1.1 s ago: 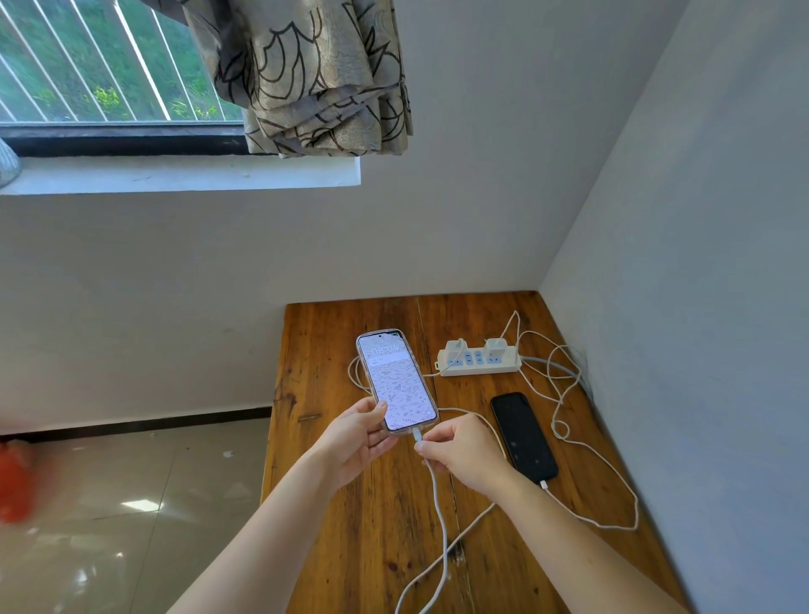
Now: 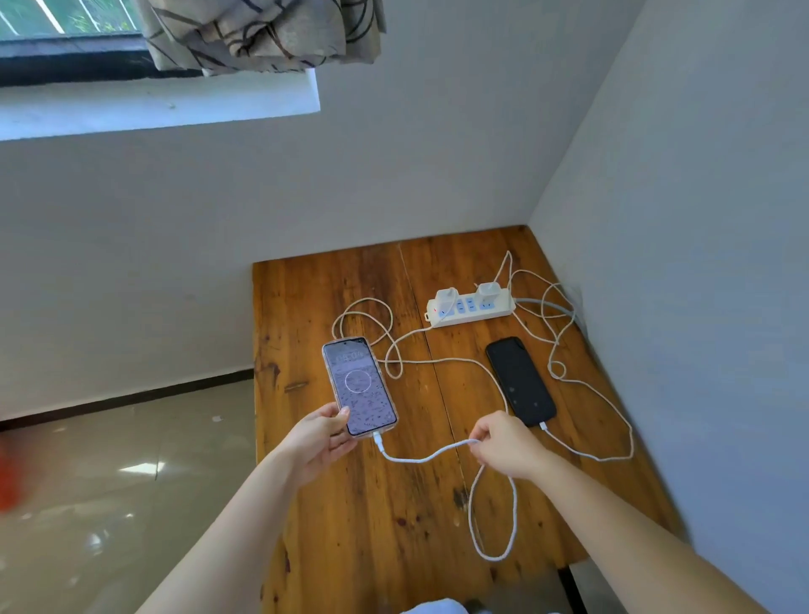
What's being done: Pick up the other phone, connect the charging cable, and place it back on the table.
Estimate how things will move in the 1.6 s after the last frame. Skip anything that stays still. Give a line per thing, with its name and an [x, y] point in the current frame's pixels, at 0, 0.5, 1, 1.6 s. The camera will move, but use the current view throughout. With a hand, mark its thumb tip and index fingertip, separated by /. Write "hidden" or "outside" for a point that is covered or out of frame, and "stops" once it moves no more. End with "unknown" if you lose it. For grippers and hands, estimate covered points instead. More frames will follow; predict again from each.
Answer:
smartphone with lit screen and clear case: [359, 386] [383, 427] [386, 418] [381, 418]
white charging cable: [455, 444] [468, 473] [470, 474] [465, 482]
left hand: [352, 411]/[358, 405] [376, 454]/[383, 449] [379, 447]/[373, 440] [366, 444]/[362, 442]
right hand: [468, 443]/[466, 447] [483, 462]/[477, 462] [491, 472]/[482, 471] [482, 481]/[473, 479]

